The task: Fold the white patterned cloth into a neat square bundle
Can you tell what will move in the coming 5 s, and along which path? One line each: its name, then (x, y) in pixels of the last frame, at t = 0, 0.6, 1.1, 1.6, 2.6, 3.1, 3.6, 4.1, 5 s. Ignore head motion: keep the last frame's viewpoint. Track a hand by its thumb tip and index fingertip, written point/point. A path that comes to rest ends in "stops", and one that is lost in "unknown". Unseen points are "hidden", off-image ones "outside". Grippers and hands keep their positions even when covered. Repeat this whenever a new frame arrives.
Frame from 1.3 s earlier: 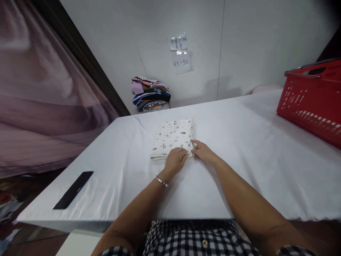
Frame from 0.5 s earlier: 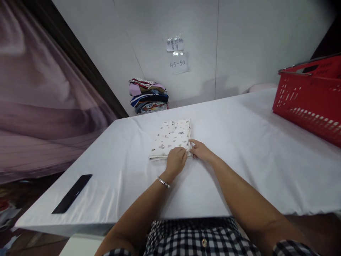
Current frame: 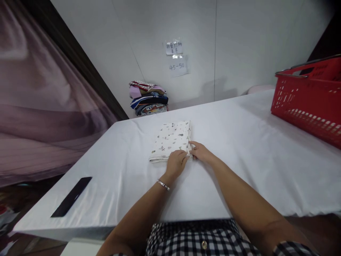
right hand: (190, 153)/(188, 143) (190, 152)/(188, 143) (190, 152)/(188, 143) (193, 154)/(193, 155) (190, 156)/(190, 159) (188, 154)/(189, 157) (190, 157)/(192, 158) (188, 156)/(190, 158) (189, 158)/(193, 159)

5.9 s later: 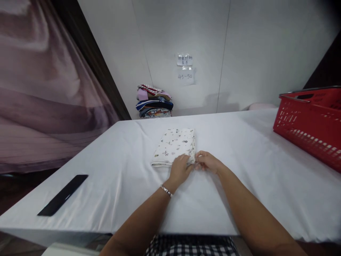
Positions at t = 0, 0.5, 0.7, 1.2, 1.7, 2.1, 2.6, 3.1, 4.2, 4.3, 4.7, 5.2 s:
white patterned cloth: (175, 146) (175, 146) (175, 147) (174, 146) (174, 146) (174, 146) (174, 147) (175, 148) (177, 153) stops
left hand: (192, 165)/(191, 161) (188, 162)/(190, 158) (187, 163)/(190, 158) (185, 162)/(189, 158) (185, 163)/(189, 160) (186, 163)/(191, 161) (188, 162)/(190, 159) (166, 165)/(168, 157) (164, 172)/(167, 166) (169, 166)/(170, 159) (174, 161)/(172, 153) (178, 154)/(174, 146)
right hand: (195, 161)/(196, 158) (193, 166)/(197, 167) (191, 168)/(195, 171) (192, 164)/(196, 163) (192, 162)/(195, 158) (191, 156)/(194, 157) (188, 156)/(193, 153) (191, 161)/(193, 157) (203, 164)/(202, 156) (202, 164)/(202, 155) (198, 160)/(197, 150) (182, 148)/(186, 140)

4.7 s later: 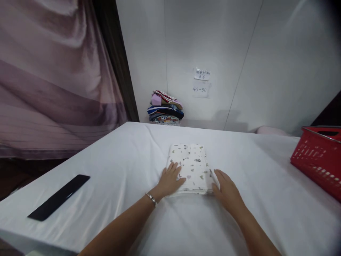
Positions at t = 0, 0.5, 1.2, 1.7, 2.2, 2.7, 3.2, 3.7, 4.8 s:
left hand: (184, 178)/(182, 167) (188, 170)/(184, 160) (187, 153)/(183, 146) (188, 152)/(183, 146) (188, 153)/(184, 147) (188, 172)/(184, 162) (182, 193)/(183, 179) (187, 194)/(187, 183) (194, 190)/(194, 187)
right hand: (212, 183)/(211, 170) (192, 164)/(197, 155) (189, 152)/(193, 144) (190, 152)/(195, 146) (191, 155)/(195, 149) (194, 176)/(196, 166) (211, 192)/(207, 179) (209, 193)/(205, 184) (206, 192)/(201, 187)

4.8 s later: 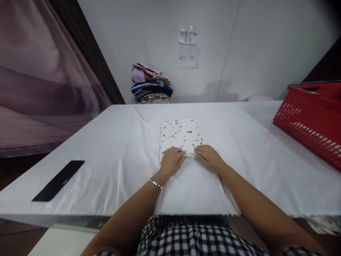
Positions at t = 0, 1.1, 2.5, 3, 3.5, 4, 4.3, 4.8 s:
left hand: (186, 156)/(186, 154) (189, 154)/(189, 152) (188, 155)/(191, 153) (185, 156)/(188, 154) (171, 159)/(173, 154) (172, 159)/(174, 155) (185, 157)/(189, 151) (184, 157)/(188, 152)

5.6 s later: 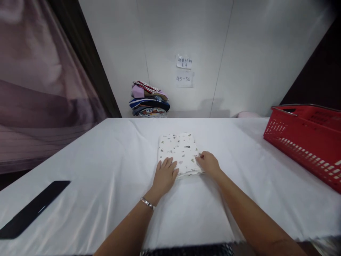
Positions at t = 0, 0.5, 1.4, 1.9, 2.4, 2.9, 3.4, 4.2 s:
white patterned cloth: (178, 154) (180, 153) (179, 153) (179, 155) (183, 159) (185, 157) (184, 159) (183, 175)
left hand: (177, 170)/(177, 163) (177, 169)/(177, 162) (199, 170)/(200, 158) (169, 161)/(164, 155) unknown
right hand: (198, 157)/(201, 160) (201, 157)/(202, 161) (192, 161)/(192, 153) (193, 162)/(192, 155) (205, 159)/(200, 155) (181, 178)/(178, 167) (183, 179)/(179, 169) (183, 158)/(185, 149)

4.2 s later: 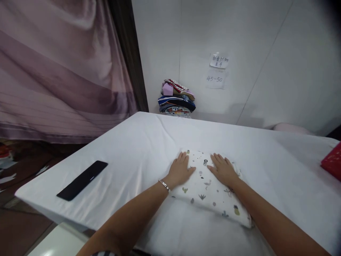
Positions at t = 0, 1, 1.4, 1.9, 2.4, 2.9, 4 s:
white patterned cloth: (207, 185) (206, 182) (212, 169) (212, 167) stops
left hand: (196, 167)/(191, 156) (194, 148)/(192, 148) (194, 134)/(194, 128) (181, 176)/(194, 167) (197, 180)/(198, 178) (202, 179)/(201, 182) (202, 181)/(200, 183)

